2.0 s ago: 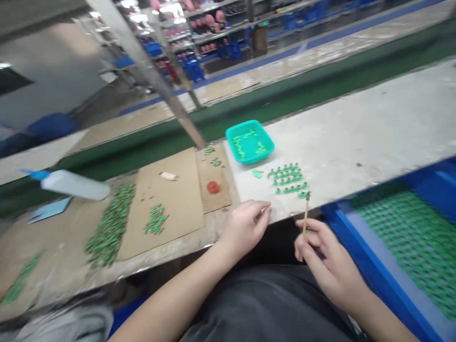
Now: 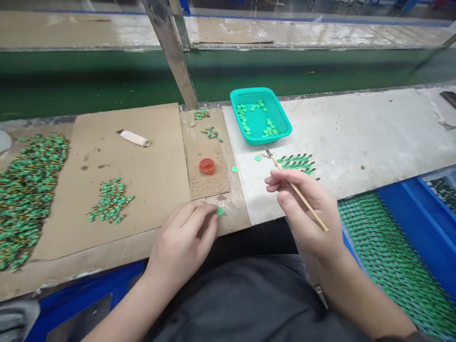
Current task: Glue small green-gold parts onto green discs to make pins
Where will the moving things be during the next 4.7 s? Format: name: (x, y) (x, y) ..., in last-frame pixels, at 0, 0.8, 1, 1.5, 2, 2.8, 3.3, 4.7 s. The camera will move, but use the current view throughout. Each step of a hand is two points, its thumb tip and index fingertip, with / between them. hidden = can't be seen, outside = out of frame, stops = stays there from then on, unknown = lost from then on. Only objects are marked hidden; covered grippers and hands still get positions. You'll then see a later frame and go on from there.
wooden glue applicator stick: (297, 191) (220, 145) (220, 148) (219, 149) (231, 152) (231, 208) (231, 208) (223, 148)
left hand: (214, 213)/(217, 210) (208, 237)/(219, 221) (210, 236)/(218, 226) (213, 237)/(220, 227) (211, 235)/(218, 226) (214, 242)/(221, 226) (215, 244)/(221, 229) (214, 239)/(220, 228)
right hand: (284, 192)/(271, 177) (196, 153)/(209, 169) (196, 155)/(210, 170) (193, 155)/(210, 170) (210, 160)/(219, 173) (213, 206)/(211, 212) (211, 207)/(209, 211) (198, 157)/(208, 169)

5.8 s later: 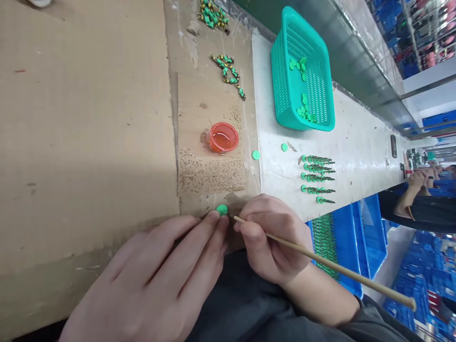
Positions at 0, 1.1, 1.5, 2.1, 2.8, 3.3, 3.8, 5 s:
wooden glue applicator stick: (313, 256) (355, 136) (298, 117) (300, 133) (337, 258) (320, 250) (319, 246) (252, 247)
green disc: (222, 209) (219, 211) (218, 211) (219, 209) (221, 210) (221, 209) (221, 209) (223, 227)
left hand: (202, 260)/(226, 241) (211, 255)/(224, 232) (210, 252)/(220, 234) (209, 250)/(223, 232) (203, 254)/(226, 236) (202, 258)/(225, 243) (202, 258)/(225, 240) (194, 271)/(208, 248)
right hand: (242, 230)/(240, 236) (272, 131)/(263, 153) (234, 113)/(241, 150) (252, 128)/(252, 160) (270, 223)/(259, 230) (246, 221)/(251, 242) (238, 217)/(250, 239) (238, 235)/(234, 253)

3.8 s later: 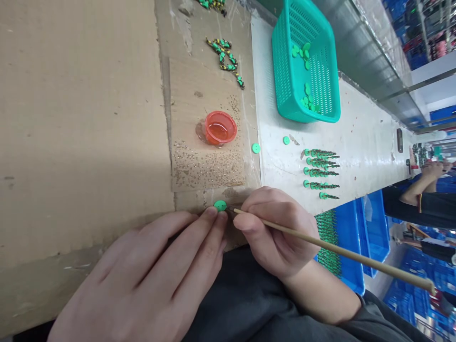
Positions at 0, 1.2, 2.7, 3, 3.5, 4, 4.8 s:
wooden glue applicator stick: (324, 245) (252, 245) (321, 334) outside (302, 340) (311, 203) (292, 195)
green disc: (220, 205) (222, 224) hidden (221, 213) stops
small green-gold part: hidden hidden hidden hidden outside (226, 228) (225, 216)
left hand: (201, 255)/(224, 237) (190, 269)/(205, 246) unknown
right hand: (236, 214)/(249, 237) (237, 232)/(233, 251) (275, 318)/(270, 337) unknown

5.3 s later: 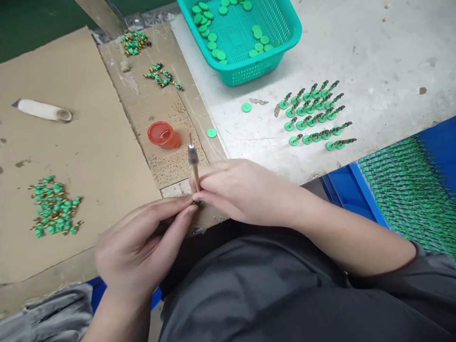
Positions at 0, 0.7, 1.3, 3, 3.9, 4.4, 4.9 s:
wooden glue applicator stick: (195, 173) (151, 183) (207, 184) (287, 203) (335, 203) (329, 206) hidden
green disc: (200, 202) hidden hidden (278, 170) hidden hidden hidden
green disc: (247, 107) (247, 107) (247, 107) (247, 107) hidden hidden (176, 217)
small green-gold part: (197, 202) hidden hidden (283, 167) hidden hidden hidden
left hand: (190, 208)/(192, 207) (188, 205)/(189, 204) (190, 205)/(193, 203) (284, 170)/(276, 171) unknown
right hand: (190, 193)/(197, 207) (187, 197)/(175, 207) (193, 203)/(191, 214) (279, 235)/(285, 238) (305, 244)/(320, 249) unknown

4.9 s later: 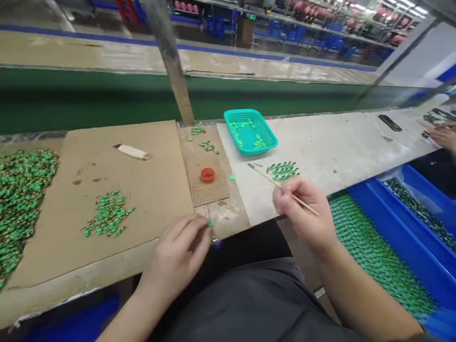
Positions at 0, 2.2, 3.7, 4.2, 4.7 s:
wooden glue applicator stick: (285, 190) (238, 177) (234, 163) (222, 156) (230, 160)
green disc: (211, 223) (223, 219) (225, 222) hidden hidden
left hand: (208, 228)/(210, 223) (213, 256)/(223, 235) (213, 261)/(224, 241) unknown
right hand: (284, 188)/(281, 204) (219, 185)/(218, 190) (212, 172)/(214, 177) (201, 164)/(210, 175) (206, 168)/(211, 176)

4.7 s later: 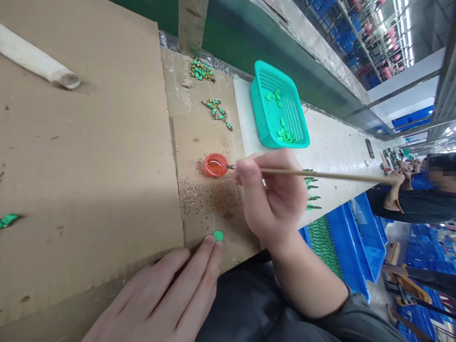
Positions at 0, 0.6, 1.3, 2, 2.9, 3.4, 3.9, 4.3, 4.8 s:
wooden glue applicator stick: (306, 174) (293, 275) (292, 269) (264, 261) (275, 273) (270, 276) (288, 294) (309, 338) (288, 317)
right hand: (242, 169)/(241, 184) (236, 257)/(234, 255) (235, 255)/(235, 254) (237, 245)/(230, 258) (251, 252)/(237, 254) (241, 261)/(236, 262) (260, 266)/(253, 280) unknown

